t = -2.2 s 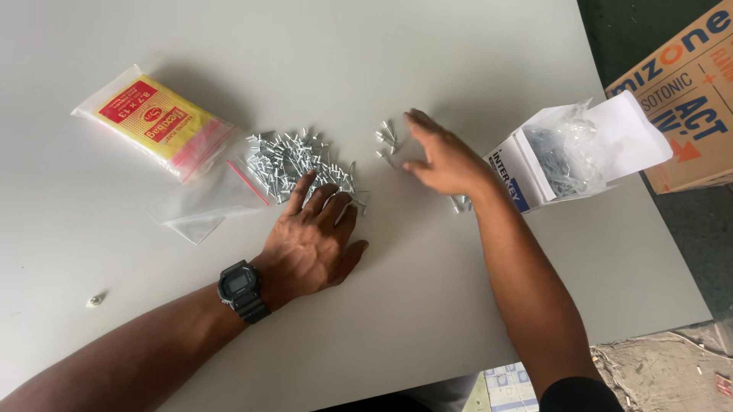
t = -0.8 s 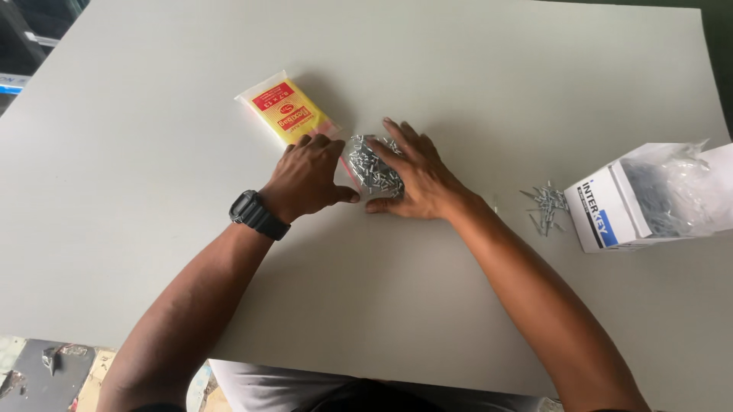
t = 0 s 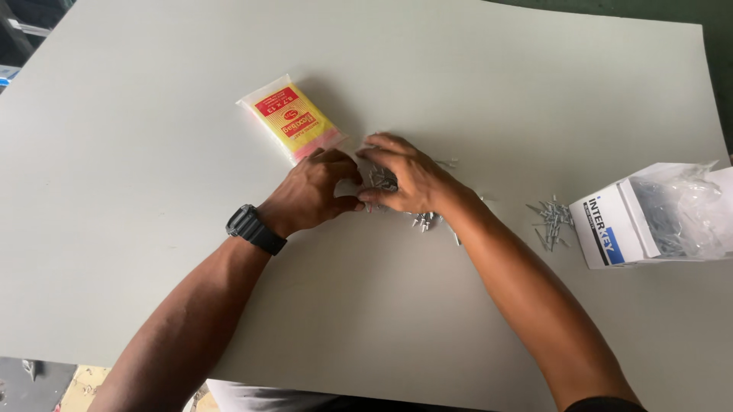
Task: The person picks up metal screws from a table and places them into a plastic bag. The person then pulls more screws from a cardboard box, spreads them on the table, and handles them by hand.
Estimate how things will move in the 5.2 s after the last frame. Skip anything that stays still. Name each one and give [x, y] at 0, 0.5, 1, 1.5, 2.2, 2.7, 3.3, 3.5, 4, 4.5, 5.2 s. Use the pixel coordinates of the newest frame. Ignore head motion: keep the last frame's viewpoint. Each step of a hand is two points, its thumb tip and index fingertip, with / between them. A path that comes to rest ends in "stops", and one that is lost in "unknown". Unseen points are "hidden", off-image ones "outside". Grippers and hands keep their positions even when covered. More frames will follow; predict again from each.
small clear zip bag with red stripe: [353, 189] [360, 188] [386, 172] [383, 185] [380, 192] [375, 192] [369, 207] [360, 193] [341, 168] [362, 187] [368, 188]
bunch of silver metal screws: [387, 183] [414, 199] [414, 199] [414, 199] [414, 199] [414, 199] [414, 199] [414, 199] [414, 199] [414, 199] [409, 185]
left hand: [362, 205]/[360, 188] [362, 191]/[358, 185] [393, 202]/[371, 130] [392, 194]/[390, 147] [393, 193]/[388, 148] [387, 208]/[382, 164] [375, 224]/[376, 189] [368, 197]/[363, 170] [369, 191]/[353, 146] [386, 209]/[368, 162] [389, 224]/[368, 166]
right hand: [361, 204]/[361, 161] [393, 178]/[389, 162] [390, 173]/[387, 166] [392, 166]/[394, 172] [371, 200]/[376, 163] [380, 184]/[369, 180] [376, 196]/[354, 193] [390, 177]/[369, 180] [363, 203]/[367, 198] [403, 181]/[422, 129] [412, 191]/[407, 177]

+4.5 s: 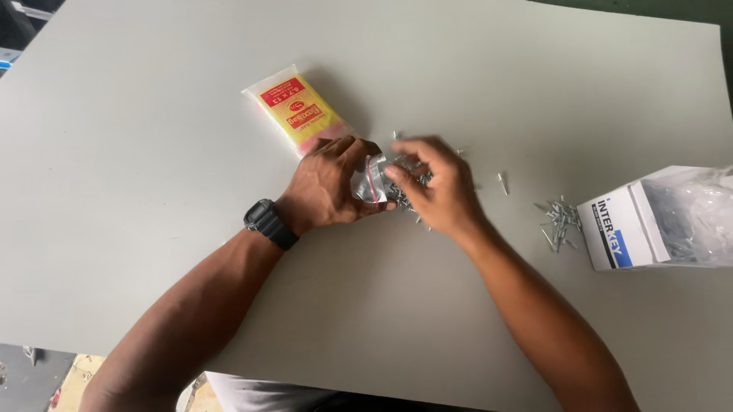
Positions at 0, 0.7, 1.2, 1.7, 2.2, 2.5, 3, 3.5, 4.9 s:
small clear zip bag with red stripe: [369, 181] [374, 182] [380, 184] [387, 183] [387, 186] [388, 185] [386, 186] [390, 186] [383, 183]
bunch of silver metal screws: [410, 185] [415, 181] [435, 175] [424, 183] [415, 184] [413, 181] [407, 182] [404, 182] [434, 199]
left hand: [392, 204]/[375, 155] [394, 219]/[374, 160] [400, 215]/[384, 159] [402, 213]/[391, 158] [406, 209]/[397, 159] [410, 204]/[398, 154] [406, 204]/[399, 155] [406, 210]/[399, 156] [413, 213]/[399, 158]
right hand: [410, 175]/[431, 122] [418, 186]/[413, 171] [444, 174]/[443, 156] [409, 183]/[410, 168] [413, 176]/[413, 165] [412, 187]/[402, 160] [407, 184]/[396, 166] [405, 177]/[401, 152] [442, 160]/[444, 124]

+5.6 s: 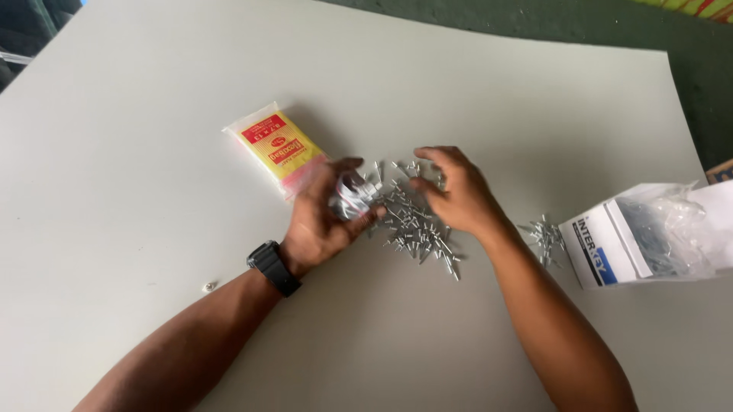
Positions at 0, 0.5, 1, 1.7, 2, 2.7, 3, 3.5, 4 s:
small clear zip bag with red stripe: [353, 197] [322, 175] [334, 185] [359, 195] [367, 206] [372, 213] stops
bunch of silver metal screws: [417, 223] [384, 208] [424, 200] [406, 224] [410, 210] [406, 212] [398, 214] [392, 210] [419, 250]
left hand: [369, 190]/[342, 151] [361, 187]/[323, 140] [379, 204]/[346, 156] [388, 223]/[364, 166] [393, 238]/[374, 175] [398, 249]/[375, 191] [401, 240]/[376, 188] stops
right hand: [396, 200]/[393, 164] [375, 214]/[372, 198] [370, 217]/[376, 212] [393, 218]/[386, 205] [399, 206]/[396, 194] [389, 205]/[388, 191] [387, 193]/[383, 185] [402, 213]/[384, 179] [384, 207]/[399, 182]

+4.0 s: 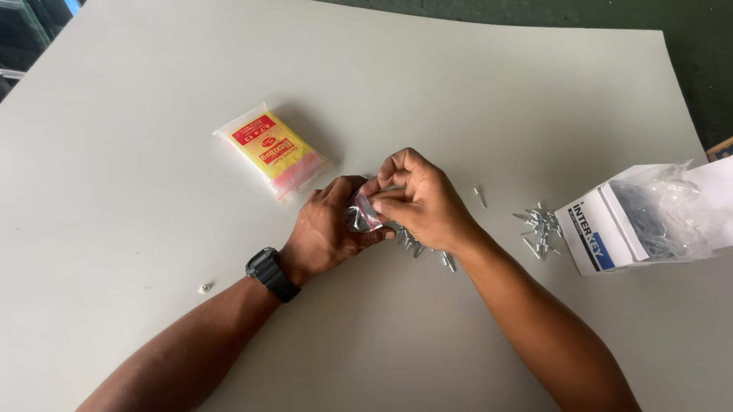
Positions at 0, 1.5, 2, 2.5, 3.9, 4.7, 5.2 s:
small clear zip bag with red stripe: [363, 213] [345, 195] [353, 201] [356, 205] [356, 213] [344, 195] [350, 200]
bunch of silver metal screws: [412, 243] [412, 223] [405, 206] [408, 182] [368, 207] [419, 240] [405, 222]
left hand: [391, 233]/[365, 187] [380, 215]/[350, 162] [385, 226]/[359, 174] [390, 232]/[365, 180] [390, 234]/[365, 186] [378, 211]/[347, 162] [384, 219]/[355, 170]
right hand: [376, 201]/[389, 176] [407, 239]/[391, 206] [411, 209]/[408, 203] [400, 181]/[401, 160] [374, 203]/[386, 174] [387, 212]/[385, 208] [404, 225]/[394, 214]

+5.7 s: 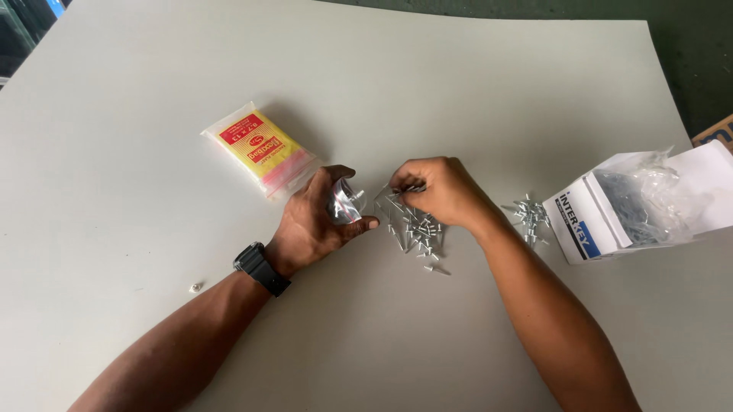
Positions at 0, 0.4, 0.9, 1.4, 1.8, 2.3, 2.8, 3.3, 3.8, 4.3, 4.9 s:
small clear zip bag with red stripe: [346, 203] [348, 205] [349, 205] [347, 203] [328, 188] [326, 185] [335, 189] [333, 189] [343, 197] [342, 197] [358, 210]
bunch of silver metal screws: [403, 195] [386, 183] [363, 197] [412, 240] [387, 214] [405, 220] [421, 226] [397, 219] [385, 220] [395, 215] [400, 201]
left hand: [376, 227]/[350, 175] [378, 229]/[351, 179] [377, 225]/[352, 180] [375, 215]/[344, 170] [360, 194]/[324, 159] [367, 192]/[333, 155] [366, 200]/[331, 165] [369, 202]/[336, 165] [375, 218]/[346, 175] [374, 225]/[346, 175] [384, 235]/[367, 181]
right hand: [404, 202]/[399, 183] [366, 185]/[376, 162] [360, 186]/[361, 176] [384, 169]/[389, 153] [354, 217]/[355, 209] [394, 217]/[397, 212] [412, 271]/[435, 184] [379, 239]/[378, 191] [391, 235]/[382, 216] [403, 228]/[392, 225] [387, 198]/[388, 182]

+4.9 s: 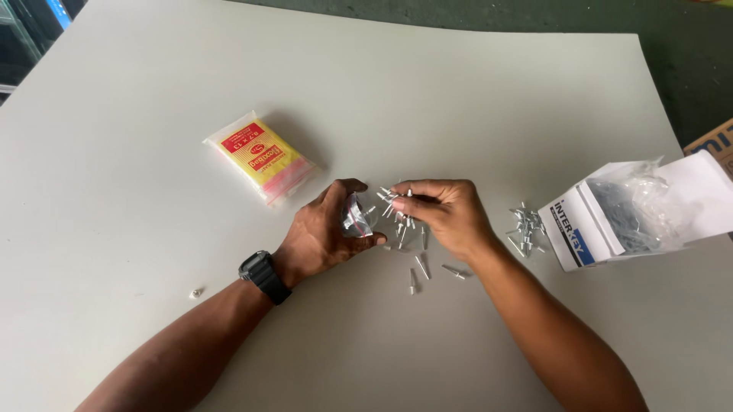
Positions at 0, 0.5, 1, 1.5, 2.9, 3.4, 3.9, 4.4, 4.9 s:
small clear zip bag with red stripe: [356, 217] [361, 218] [362, 221] [363, 221] [326, 195] [340, 202] [341, 204] [351, 210] [348, 207]
bunch of silver metal screws: [397, 208] [374, 216] [377, 227] [376, 223] [396, 273] [413, 248] [413, 248] [414, 243] [404, 240]
left hand: [382, 242]/[366, 189] [384, 239]/[365, 193] [384, 244]/[367, 197] [389, 246]/[371, 200] [362, 205]/[325, 171] [367, 215]/[336, 176] [378, 219]/[347, 174] stops
right hand: [385, 206]/[387, 190] [383, 215]/[376, 189] [368, 221]/[370, 182] [373, 218]/[380, 176] [378, 275]/[366, 245] [447, 227]/[439, 197] [470, 286]/[468, 256] [447, 253]/[437, 221] [407, 257]/[391, 244]

